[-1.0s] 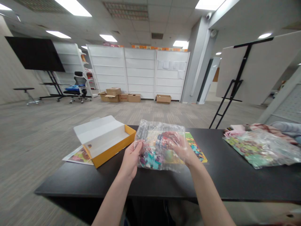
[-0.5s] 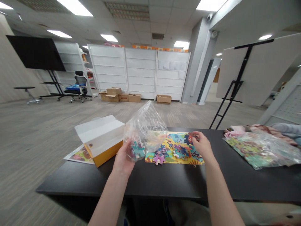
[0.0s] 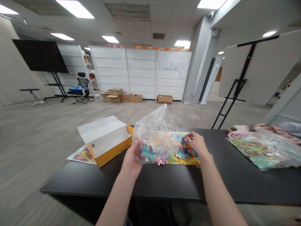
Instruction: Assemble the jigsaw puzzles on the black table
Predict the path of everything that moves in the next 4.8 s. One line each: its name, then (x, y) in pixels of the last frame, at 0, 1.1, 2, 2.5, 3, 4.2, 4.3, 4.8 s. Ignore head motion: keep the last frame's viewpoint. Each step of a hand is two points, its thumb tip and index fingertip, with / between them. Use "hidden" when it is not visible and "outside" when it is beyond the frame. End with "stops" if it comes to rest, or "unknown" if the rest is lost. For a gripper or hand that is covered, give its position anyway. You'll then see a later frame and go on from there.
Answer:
clear plastic bag: (155, 136) (171, 149) (135, 130) (153, 135) (163, 124) (262, 145) stops
left hand: (141, 141)/(141, 138) (154, 144)/(155, 146) (121, 141)/(121, 138) (135, 141)/(137, 138) (155, 138)/(152, 138) (157, 152)/(157, 149) (157, 151)/(157, 148) (158, 143)/(158, 142)
right hand: (188, 137)/(186, 138) (161, 162)/(158, 154) (178, 127)/(180, 126) (173, 137)/(174, 137) (175, 143)/(172, 139) (271, 153)/(284, 149) (245, 147)/(242, 145) (201, 145)/(200, 148)

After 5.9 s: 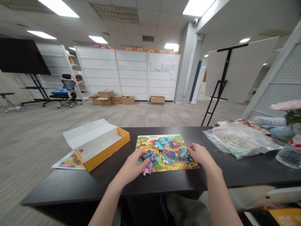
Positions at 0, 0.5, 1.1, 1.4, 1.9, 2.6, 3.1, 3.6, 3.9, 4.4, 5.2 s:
pink-purple puzzle piece: (148, 168) (147, 168) (147, 169) (147, 169) (147, 169) (147, 165) (144, 162) (143, 160) (143, 160) hidden hidden
dark blue puzzle piece: hidden hidden (147, 153) (143, 152) (133, 154) (131, 152) stops
left hand: (148, 159)/(148, 155) (155, 162)/(155, 154) (147, 157)/(149, 152) (145, 154)/(145, 149) (136, 156)/(137, 153) (153, 174)/(152, 160) (146, 166)/(148, 157) (142, 164)/(146, 156) (143, 164)/(146, 157) (143, 164)/(146, 155) (152, 157)/(157, 153)
right hand: (189, 148)/(189, 151) (186, 145)/(185, 145) (176, 143)/(177, 143) (170, 143)/(169, 143) (167, 145)/(166, 144) (169, 161)/(166, 152) (165, 156)/(162, 152) (164, 155)/(162, 152) (162, 155)/(160, 152) (175, 152)/(175, 148) (179, 154)/(179, 148)

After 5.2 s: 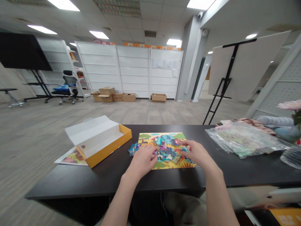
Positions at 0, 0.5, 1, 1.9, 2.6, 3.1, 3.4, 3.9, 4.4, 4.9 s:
teal and orange puzzle piece: hidden (192, 152) (196, 147) (200, 145) stops
teal leaf-patterned puzzle piece: hidden hidden hidden (189, 154) (175, 153) (154, 151) (152, 164) (157, 162) (159, 156) (173, 161)
light blue patterned puzzle piece: hidden hidden hidden hidden hidden (175, 157) (181, 156) (190, 154) (198, 152) (198, 152)
left hand: (154, 155)/(159, 151) (168, 159)/(170, 149) (169, 161)/(170, 156) (167, 158)/(167, 153) (177, 159)/(176, 146) (154, 156)/(154, 145) (150, 172)/(154, 156) (156, 170)/(159, 155) (158, 162)/(159, 149) (172, 169)/(174, 153)
right hand: (181, 152)/(181, 146) (190, 155)/(188, 149) (198, 151)/(198, 148) (192, 159)/(190, 152) (176, 152)/(180, 155) (173, 150)/(175, 152) (181, 149)/(182, 151) (195, 149)/(194, 151) (204, 156)/(202, 155) (203, 156)/(201, 153)

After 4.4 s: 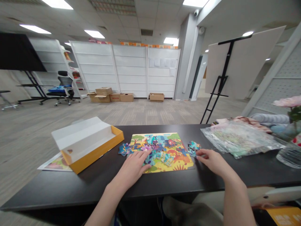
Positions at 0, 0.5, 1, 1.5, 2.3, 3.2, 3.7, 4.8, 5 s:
teal leaf-patterned puzzle piece: (151, 158) (166, 163) (168, 161) (159, 161) (121, 169) (118, 170) (120, 171) (123, 170) (123, 170)
light blue patterned puzzle piece: (192, 153) (193, 153) (194, 154) (192, 150) (138, 166) stops
left hand: (150, 165)/(152, 151) (164, 173)/(166, 155) (170, 170)/(171, 154) (162, 168)/(162, 154) (132, 176)/(131, 164) (131, 175)/(130, 163) (130, 175)/(131, 164) (128, 174)/(130, 168) (127, 175)/(129, 168)
right hand: (198, 157)/(197, 156) (197, 157)/(196, 154) (195, 158)/(195, 154) (195, 154)/(195, 150) (141, 163)/(140, 161) (139, 166)/(139, 164) (139, 165)/(138, 163) (165, 149)/(166, 152) (176, 144)/(176, 147)

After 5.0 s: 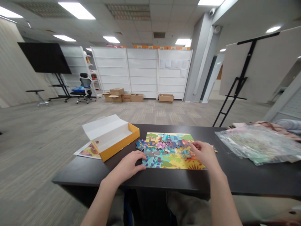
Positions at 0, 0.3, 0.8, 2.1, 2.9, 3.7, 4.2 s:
green and teal puzzle piece: hidden hidden (184, 152) (175, 150) (171, 159) hidden hidden
left hand: (144, 167)/(146, 162) (154, 160)/(153, 152) (165, 165)/(165, 157) (173, 161)/(173, 146) (168, 162)/(174, 154) (186, 169)/(184, 151) (178, 167)/(178, 159)
right hand: (190, 144)/(189, 147) (189, 150)/(189, 151) (181, 157)/(182, 150) (177, 152)/(177, 149) (185, 156)/(188, 152) (190, 147)/(187, 145) (184, 154)/(182, 151)

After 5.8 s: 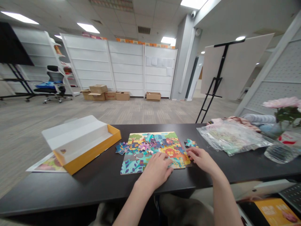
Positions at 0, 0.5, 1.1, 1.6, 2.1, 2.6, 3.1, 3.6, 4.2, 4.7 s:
left hand: (172, 169)/(173, 164) (179, 167)/(178, 164) (178, 167)/(177, 164) (170, 164)/(170, 158) (150, 159)/(152, 155) (129, 154)/(129, 152) (123, 151)/(124, 150) (124, 151)/(125, 150) (133, 150)/(133, 145) (136, 145)/(135, 140)
right hand: (188, 152)/(185, 153) (189, 153)/(186, 154) (188, 151)/(186, 152) (179, 152)/(181, 148) (180, 152)/(180, 147) (181, 147)/(181, 145) (183, 145)/(183, 143) (172, 138)/(171, 136) (149, 141)/(149, 135) (145, 148)/(144, 136)

